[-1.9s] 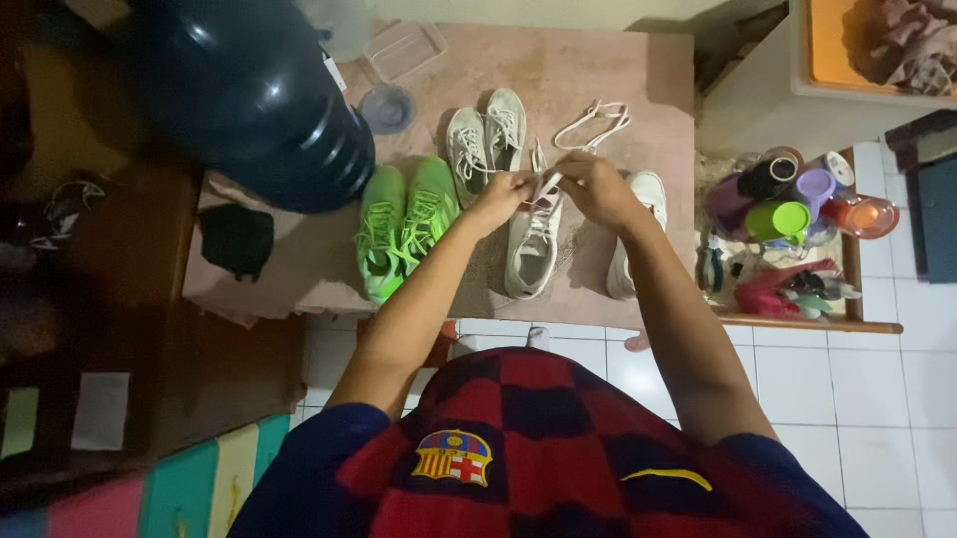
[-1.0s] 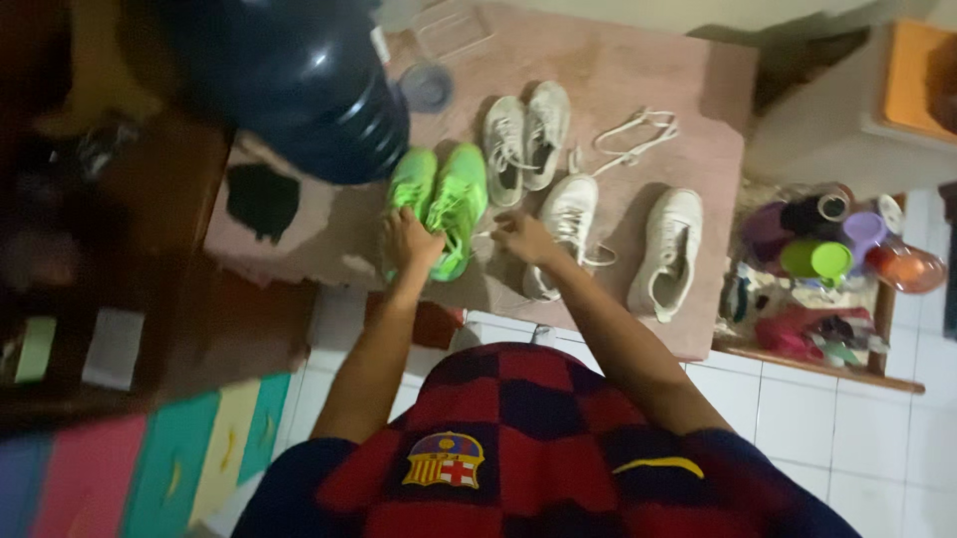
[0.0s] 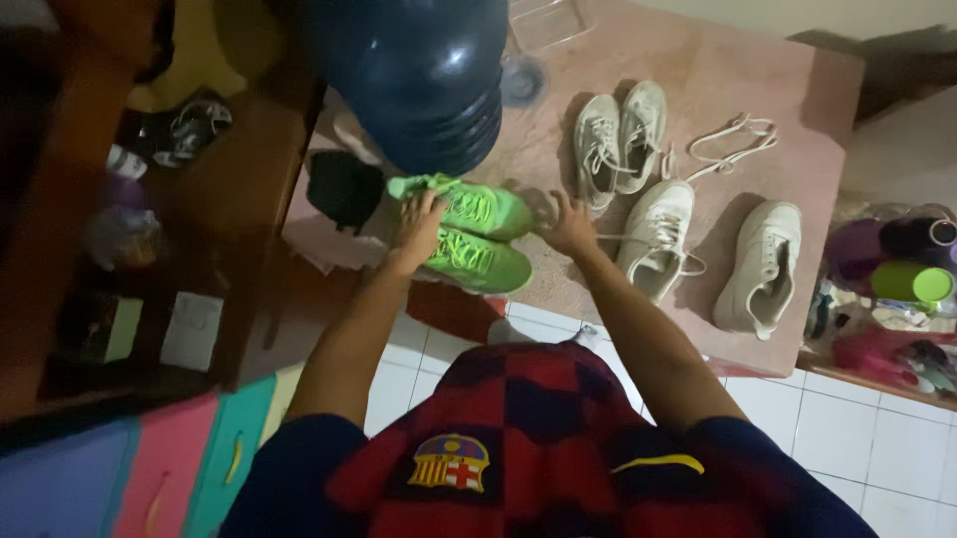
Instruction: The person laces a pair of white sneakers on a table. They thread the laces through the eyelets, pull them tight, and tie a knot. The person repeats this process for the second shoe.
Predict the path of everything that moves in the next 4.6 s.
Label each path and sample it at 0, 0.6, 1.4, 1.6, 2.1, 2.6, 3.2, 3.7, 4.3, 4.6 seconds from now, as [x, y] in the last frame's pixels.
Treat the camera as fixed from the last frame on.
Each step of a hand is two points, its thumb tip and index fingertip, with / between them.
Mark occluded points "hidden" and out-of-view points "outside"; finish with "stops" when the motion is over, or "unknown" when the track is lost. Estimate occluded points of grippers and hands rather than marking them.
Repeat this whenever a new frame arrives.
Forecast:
pair of neon green sneakers: [467, 233] [454, 221] [443, 232] stops
small off-white sneaker: [597, 149] [597, 149] [631, 159] [630, 166] [559, 186] stops
small off-white sneaker: [640, 134] [640, 134] [686, 143] [687, 152] [617, 180] [646, 181] [766, 279] stops
white laced sneaker: [656, 242] [656, 242] [656, 242] [656, 242] [656, 242] [656, 242] [719, 261] [802, 224] [781, 228] [715, 293]
left hand: [429, 225]/[447, 200] [407, 205]/[412, 181] [647, 171]/[630, 177] [636, 184]/[624, 191] [551, 211]/[547, 216] [604, 232]/[601, 214] [707, 276]/[706, 243] [756, 246]/[750, 237] [737, 243]/[726, 248] [679, 295]/[683, 295]
right hand: [536, 229]/[555, 188] [499, 228]/[521, 202] [667, 183]/[695, 181] [667, 185]/[685, 192] [603, 232]/[611, 227] [654, 240]/[662, 230] [729, 283]/[745, 268] [806, 264]/[827, 263] [827, 261]/[819, 270] [762, 302]/[764, 303]

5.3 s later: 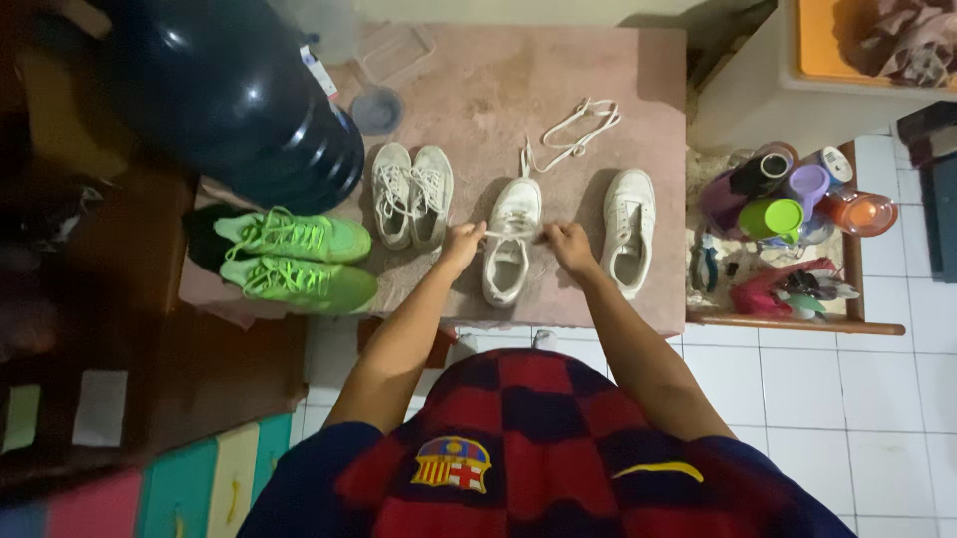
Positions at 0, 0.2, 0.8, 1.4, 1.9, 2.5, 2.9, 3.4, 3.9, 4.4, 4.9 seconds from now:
left hand: [486, 222]/[486, 238] [486, 214]/[493, 225] [507, 207]/[510, 217] [515, 218]/[523, 214] [514, 216]/[521, 216] [509, 228]/[495, 207] [515, 242]/[511, 240] [508, 242]/[504, 240] [509, 208]/[516, 223] [520, 220]/[526, 224] [525, 221]/[527, 216]
right hand: [549, 227]/[539, 239] [550, 219]/[538, 231] [529, 210]/[524, 223] [525, 216]/[518, 212] [546, 215]/[536, 216] [543, 250]/[549, 239] [541, 239]/[544, 238] [552, 222]/[542, 233] [535, 224]/[525, 229] [532, 230]/[521, 223] [529, 224]/[531, 219]

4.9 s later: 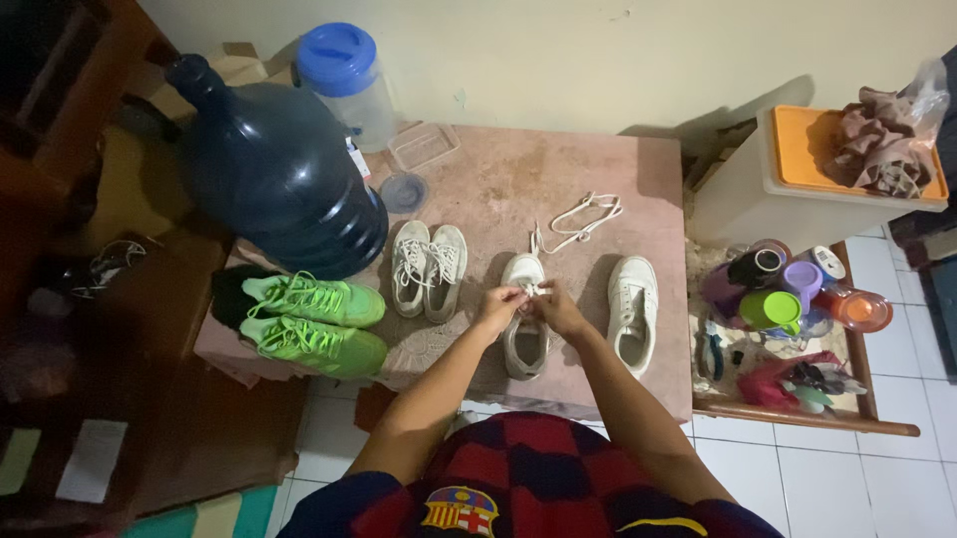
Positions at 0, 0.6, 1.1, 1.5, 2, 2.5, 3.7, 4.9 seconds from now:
white laced sneaker: [523, 315] [524, 316] [524, 315] [523, 316] [523, 316] [521, 316] [518, 314] [517, 287]
left hand: [528, 293]/[530, 289] [529, 299]/[527, 297] [525, 309]/[522, 305] [530, 306]/[530, 302] [502, 292]/[506, 296] [510, 298]/[513, 302] [486, 275]/[492, 283] [499, 249]/[500, 246]
right hand: [532, 296]/[534, 292] [530, 298]/[526, 303] [530, 302]/[535, 301] [534, 308]/[536, 306] [553, 324]/[556, 323] [547, 305]/[546, 295] [552, 314]/[553, 315] [535, 292]/[545, 291]

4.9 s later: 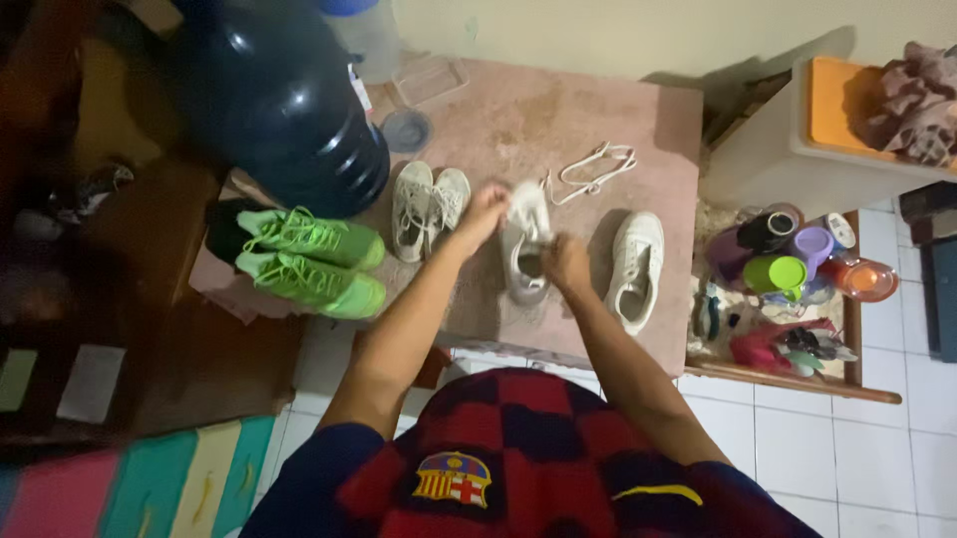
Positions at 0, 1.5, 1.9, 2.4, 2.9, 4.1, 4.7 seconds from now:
white laced sneaker: [525, 242] [530, 143] [515, 153] [533, 152] [531, 161] [530, 207] [507, 236]
left hand: [508, 201]/[509, 198] [539, 189]/[495, 138] [521, 193]/[480, 158] [505, 175]/[507, 176] [456, 153]/[462, 165] [524, 238]/[492, 203] [471, 258]/[458, 233]
right hand: [543, 248]/[553, 247] [567, 188]/[575, 168] [555, 185]/[560, 183] [555, 199]/[567, 179] [559, 203]/[567, 176] [542, 242]/[542, 241] [514, 261]/[517, 260]

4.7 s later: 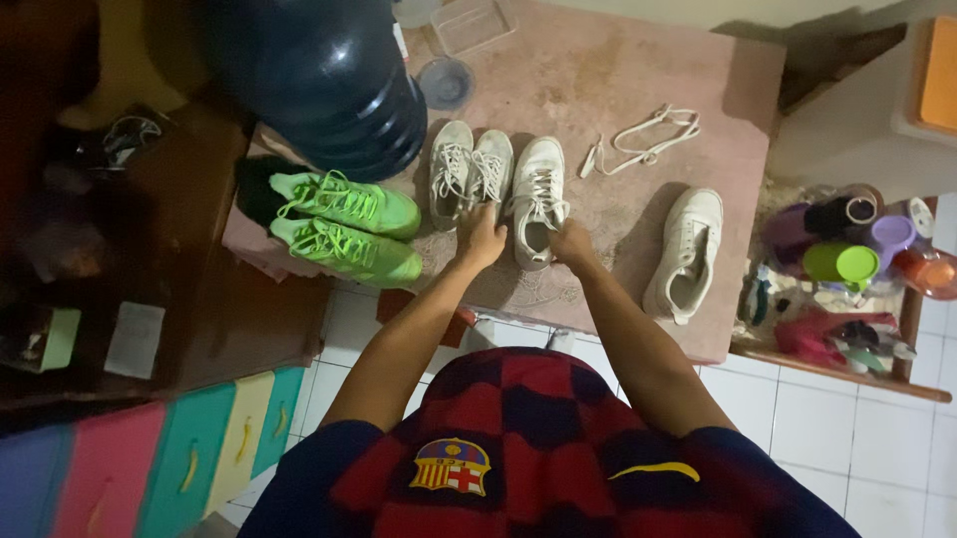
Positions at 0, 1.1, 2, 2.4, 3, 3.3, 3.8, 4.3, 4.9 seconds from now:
white sneaker without lace: [685, 254] [688, 246] [639, 235] [613, 253] stops
white shoelace: [650, 139] [650, 139] [677, 128] [618, 185] [520, 172] [548, 179] [555, 218] [548, 167] [549, 199]
left hand: [504, 226]/[492, 198] [593, 209]/[590, 187] [616, 160]/[615, 151] [591, 193]/[596, 185] [422, 161]/[413, 154] [548, 185]/[554, 170] [513, 178]/[526, 177] [535, 170]/[553, 184] [485, 223]/[460, 197]
right hand: [549, 232]/[551, 231] [678, 235]/[718, 232] [628, 224]/[657, 208] [620, 191]/[614, 182] [595, 175]/[605, 183] [566, 181]/[560, 157] [612, 172]/[609, 167] [560, 176]/[550, 172] [555, 228]/[560, 213]

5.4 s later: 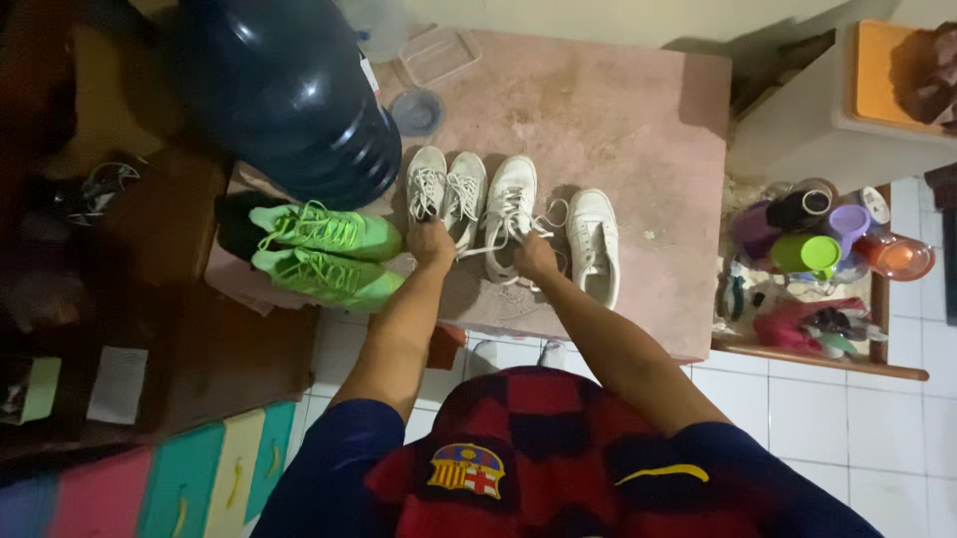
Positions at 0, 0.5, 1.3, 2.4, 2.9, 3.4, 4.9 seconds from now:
small off-white sneaker: [464, 196] [456, 188] [459, 233] stops
white shoelace: [550, 221] [549, 218] [580, 197] [513, 154] [537, 157] [546, 162] [465, 213]
left hand: [440, 224]/[435, 223] [449, 223]/[435, 206] [560, 183]/[563, 193] [500, 146]/[504, 150] [525, 157]/[528, 162] [539, 161]/[541, 171] [464, 192]/[457, 181]
right hand: [515, 250]/[526, 243] [511, 238]/[517, 233] [602, 201]/[601, 202] [525, 162]/[530, 154] [540, 165]/[548, 153] [574, 160]/[566, 166] [608, 181]/[606, 183]

